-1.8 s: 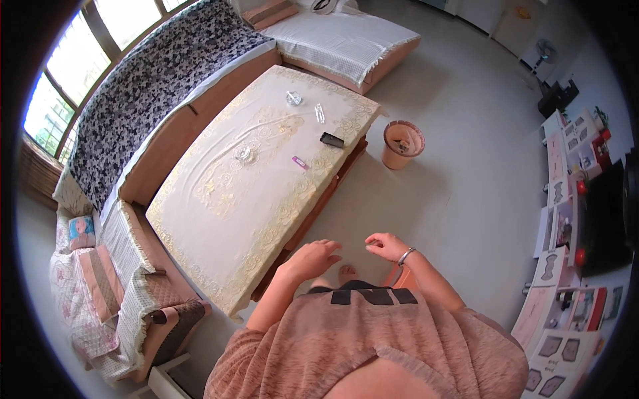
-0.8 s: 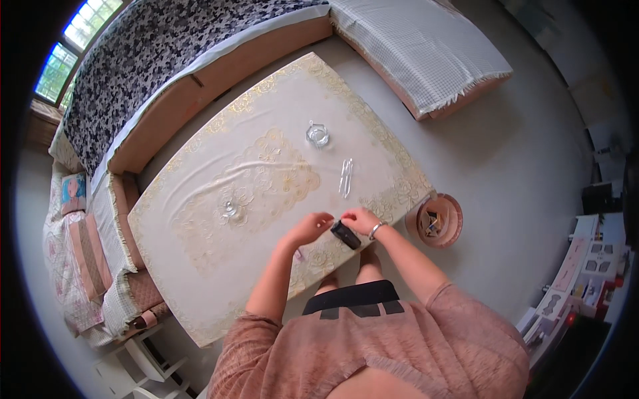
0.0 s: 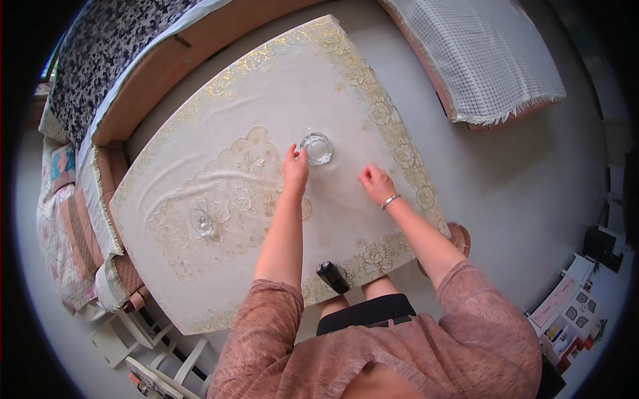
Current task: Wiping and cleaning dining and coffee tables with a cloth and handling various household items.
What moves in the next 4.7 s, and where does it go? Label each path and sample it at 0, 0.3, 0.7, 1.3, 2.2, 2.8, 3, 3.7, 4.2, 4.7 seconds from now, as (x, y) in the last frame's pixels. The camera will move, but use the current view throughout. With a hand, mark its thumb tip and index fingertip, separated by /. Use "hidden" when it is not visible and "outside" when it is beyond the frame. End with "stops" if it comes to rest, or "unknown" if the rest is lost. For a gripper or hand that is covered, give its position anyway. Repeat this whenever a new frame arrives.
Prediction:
clear glass ashtray: (316, 149) (315, 149) (322, 157) (278, 244) outside outside outside outside outside outside
clear plastic tube: (329, 150) (323, 131) (331, 135) (290, 198) outside outside outside outside hidden hidden
left hand: (305, 150)/(295, 144) (310, 149)/(298, 144) (315, 156)/(307, 150) (286, 227)/(273, 223) outside outside outside outside outside (179, 398)/(181, 397)
right hand: (358, 178)/(363, 176) (329, 150)/(332, 139) (332, 156)/(336, 146) (298, 223)/(301, 208) outside outside outside outside outside (175, 396)/(175, 392)

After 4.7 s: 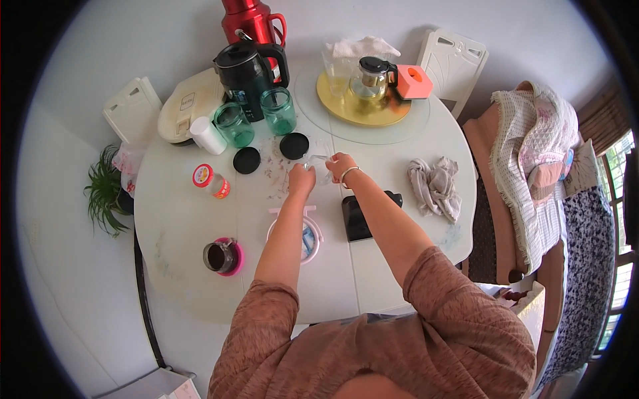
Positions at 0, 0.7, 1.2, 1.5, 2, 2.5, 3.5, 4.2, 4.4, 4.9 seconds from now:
left hand: (312, 167)/(305, 168) (309, 167)/(304, 165) (385, 251)/(389, 250) (434, 349)/(436, 347) outside outside outside outside outside outside
right hand: (324, 163)/(328, 163) (328, 166)/(345, 157) (405, 268)/(411, 258) (421, 366)/(424, 360) outside outside outside outside outside outside

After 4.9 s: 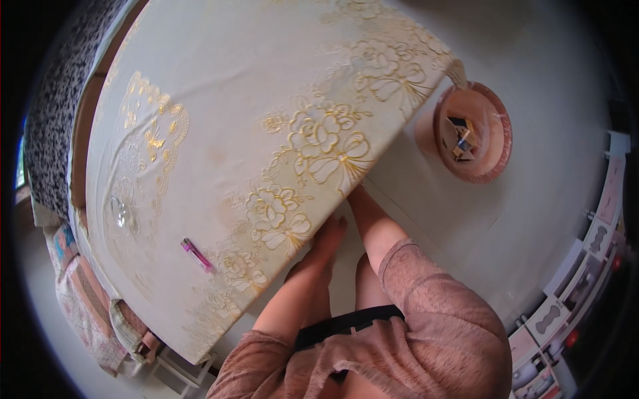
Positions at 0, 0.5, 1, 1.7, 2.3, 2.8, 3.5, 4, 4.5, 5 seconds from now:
pink lighter: (198, 255) (198, 255) (198, 255) (184, 267) (127, 222) (184, 312) outside outside outside outside
round glass lid with knob: (122, 212) (122, 212) (122, 212) (122, 212) (136, 209) (176, 304) outside outside outside outside
left hand: (339, 219)/(328, 195) (353, 247)/(351, 231) (249, 288)/(247, 276) (184, 255)/(194, 253) (130, 215)/(137, 214) (178, 301)/(184, 297) outside outside outside outside
right hand: (335, 173)/(338, 165) (352, 209)/(349, 200) (252, 271)/(263, 267) (195, 264)/(197, 257) (146, 192)/(152, 182) (194, 276)/(195, 265) outside outside outside outside

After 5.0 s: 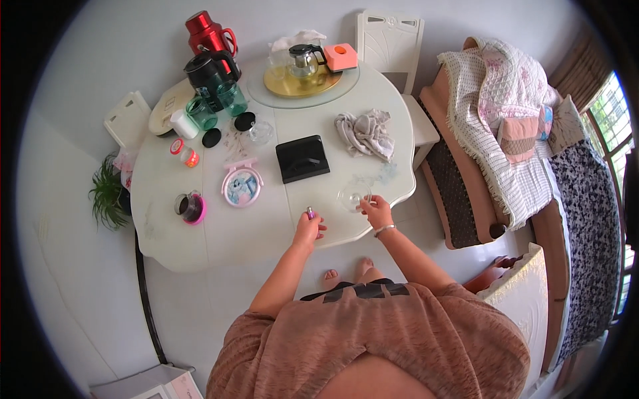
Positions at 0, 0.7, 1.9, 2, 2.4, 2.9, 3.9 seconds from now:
pink lighter: (313, 219) (337, 185) (338, 158) (336, 159) (336, 159) (336, 159) hidden
round glass lid with knob: (354, 199) (334, 155) (333, 136) (333, 136) (333, 136) (333, 136) hidden
light gray cleaning cloth: (364, 135) (364, 135) (375, 106) (384, 102) (401, 218) (439, 322) (470, 386)
left hand: (320, 215)/(320, 216) (345, 188)/(336, 186) (346, 168)/(344, 162) (355, 163)/(354, 159) (395, 190)/(405, 197) (445, 304)/(446, 306) (465, 376)/(466, 368)
right hand: (361, 200)/(364, 199) (344, 158)/(346, 155) (391, 87)/(383, 90) (401, 89)/(393, 91) (406, 231)/(405, 231) (444, 335)/(441, 332) outside/(463, 398)

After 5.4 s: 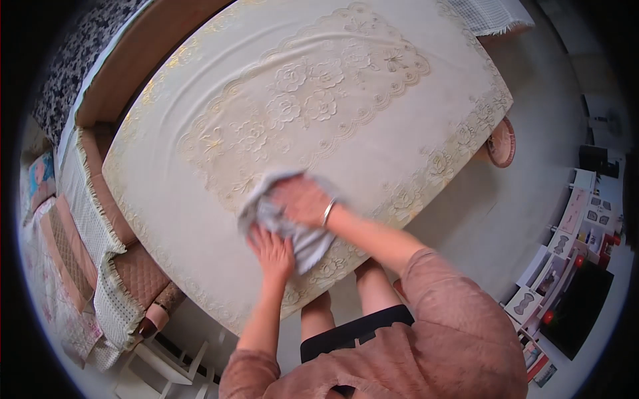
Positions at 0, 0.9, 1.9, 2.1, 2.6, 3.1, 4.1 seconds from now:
light gray cleaning cloth: (290, 219) (416, 145) (483, 77) (455, 85) (494, 63) (460, 54) (445, 64)
left hand: (291, 237)/(274, 220) (395, 183)/(391, 157) (447, 86)/(443, 69) (431, 96)/(422, 78) (421, 96)/(407, 78) (426, 91)/(414, 75) (454, 73)/(446, 58)
right hand: (291, 211)/(278, 196) (432, 132)/(442, 125) (482, 75)/(487, 72) (443, 94)/(445, 76) (494, 61)/(489, 64) (458, 66)/(456, 52) (441, 79)/(439, 64)

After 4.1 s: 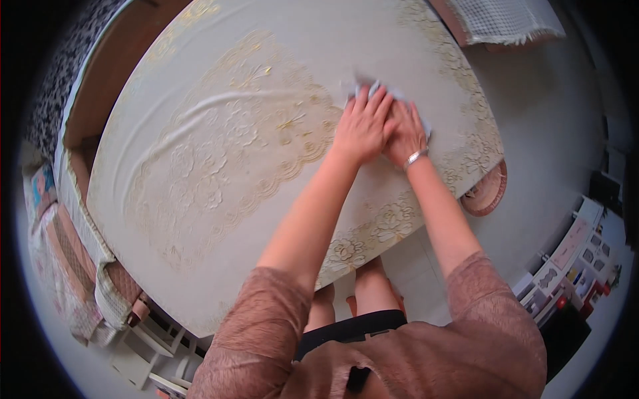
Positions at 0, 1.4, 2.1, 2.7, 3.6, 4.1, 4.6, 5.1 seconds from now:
light gray cleaning cloth: (384, 108) (214, 148) (318, 289) (352, 269) (320, 259) (229, 209) (385, 75) (270, 83)
left hand: (391, 126)/(385, 99) (222, 173)/(207, 156) (238, 319)/(241, 317) (232, 318)/(240, 315) (230, 293)/(213, 286) (220, 252)/(202, 241) (244, 195)/(221, 177) (232, 195)/(214, 180)
right hand: (375, 130)/(378, 105) (222, 154)/(212, 133) (307, 282)/(322, 272) (352, 251)/(352, 258) (328, 266)/(331, 249) (239, 229)/(223, 217) (358, 74)/(365, 66) (281, 89)/(279, 76)

